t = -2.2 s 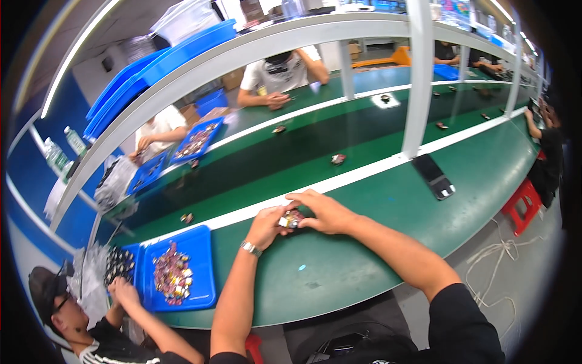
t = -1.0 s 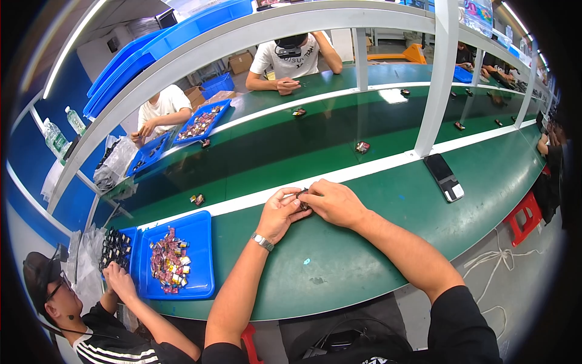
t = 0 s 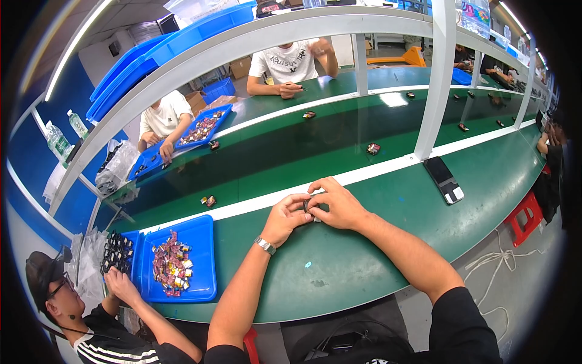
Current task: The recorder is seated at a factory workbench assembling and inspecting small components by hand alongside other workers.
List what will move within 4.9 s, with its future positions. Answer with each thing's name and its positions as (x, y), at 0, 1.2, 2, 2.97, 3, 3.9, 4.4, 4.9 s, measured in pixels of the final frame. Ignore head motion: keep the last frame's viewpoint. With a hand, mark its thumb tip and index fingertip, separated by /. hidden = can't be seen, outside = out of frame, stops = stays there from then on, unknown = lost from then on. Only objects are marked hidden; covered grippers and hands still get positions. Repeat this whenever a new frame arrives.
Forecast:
small pink circuit board assembly in black housing: (311, 210) (308, 208) (307, 205) (306, 208) (305, 208) (304, 207) (307, 207) (345, 170)
left hand: (308, 216)/(308, 197) (300, 208)/(304, 199) (298, 209)/(301, 198) (300, 207)/(302, 197) (300, 207)/(302, 197) (302, 206)/(303, 196) (299, 208)/(301, 195) (267, 193)/(269, 194)
right hand: (315, 211)/(314, 209) (310, 211)/(307, 208) (310, 211)/(310, 209) (312, 211)/(310, 205) (312, 211)/(310, 205) (309, 207)/(311, 204) (309, 203)/(311, 197) (345, 166)/(351, 162)

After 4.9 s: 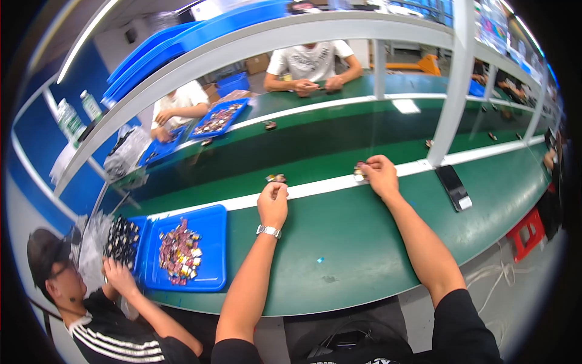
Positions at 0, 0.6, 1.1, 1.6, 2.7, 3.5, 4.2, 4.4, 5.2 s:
small pink circuit board assembly in black housing: (361, 171) (366, 158) stops
small pink and yellow circuit board assembly in black housing: (276, 179) (276, 179) (305, 184) (320, 216) (328, 206) (330, 205) (328, 205) (329, 204) (322, 202)
left hand: (284, 187)/(285, 189) (277, 181)/(281, 196) (274, 181)/(277, 197) (310, 200)/(318, 201) (322, 203)/(325, 195) (325, 211)/(327, 197) (322, 205)/(323, 195) (321, 205)/(324, 196) (319, 202)/(320, 193)
right hand: (362, 167)/(367, 164) (303, 173)/(311, 160) (310, 190)/(313, 167) (328, 219)/(316, 187) (334, 210)/(332, 205) (334, 212)/(335, 211) (331, 211)/(331, 208) (330, 209)/(331, 207) (325, 209)/(322, 203)

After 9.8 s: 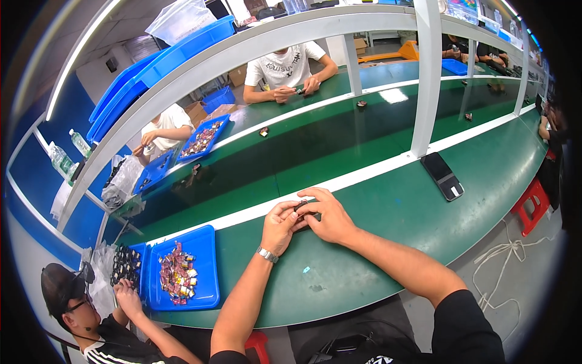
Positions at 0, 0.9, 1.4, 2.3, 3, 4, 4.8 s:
small pink and yellow circuit board assembly in black housing: (301, 210) (305, 212) (305, 215) (308, 215) (307, 218) (301, 214) (319, 163)
left hand: (296, 213)/(297, 203) (300, 210)/(301, 201) (301, 212)/(303, 202) (303, 210)/(303, 204) (306, 220)/(304, 209) (299, 215)/(301, 205) (287, 210)/(292, 207)
right hand: (308, 216)/(300, 211) (313, 213)/(311, 207) (312, 212)/(310, 207) (311, 212)/(308, 207) (310, 212)/(309, 207) (306, 212)/(308, 208) (325, 162)/(326, 161)

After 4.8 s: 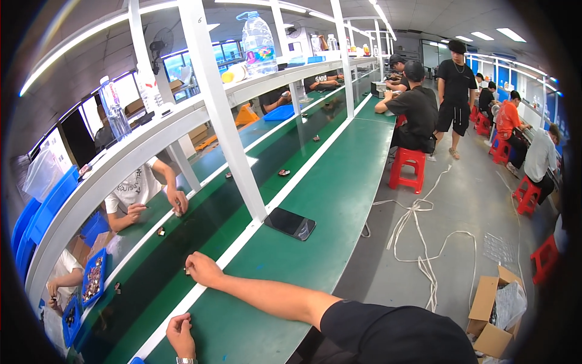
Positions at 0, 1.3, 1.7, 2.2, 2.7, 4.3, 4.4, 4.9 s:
small pink and yellow circuit board assembly in black housing: (187, 269) hidden (216, 237) stops
left hand: (185, 321)/(187, 316) (189, 319)/(189, 316) (180, 323)/(180, 322) (180, 317)/(180, 323) (171, 323)/(174, 332) (160, 318)/(159, 324) stops
right hand: (191, 267)/(191, 266) (187, 281)/(176, 264) (192, 295)/(202, 287) (193, 290)/(203, 289) (188, 279)/(198, 280) (185, 286)/(189, 288) stops

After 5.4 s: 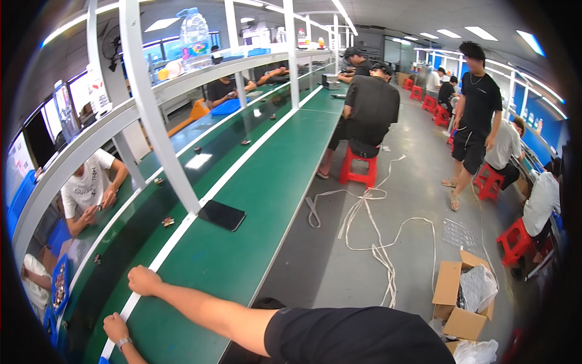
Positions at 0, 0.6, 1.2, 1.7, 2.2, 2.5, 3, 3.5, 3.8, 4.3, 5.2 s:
left hand: (112, 314)/(116, 322) (211, 311)/(203, 290) (280, 347)/(277, 324) (280, 328)/(284, 317) (277, 331)/(280, 323) (284, 325)/(282, 315) (289, 341)/(282, 317) (280, 331)/(270, 311) (276, 334)/(257, 300) (246, 320)/(249, 303) (253, 321)/(243, 317)
right hand: (133, 281)/(136, 283) (136, 284)/(139, 285) (135, 301)/(133, 299) (133, 284)/(135, 286) (130, 276)/(138, 279) (125, 259)/(135, 262) (130, 266)/(135, 265) (130, 271)/(140, 268) (130, 272)/(139, 269) (129, 273)/(137, 271) (131, 277)/(134, 275)

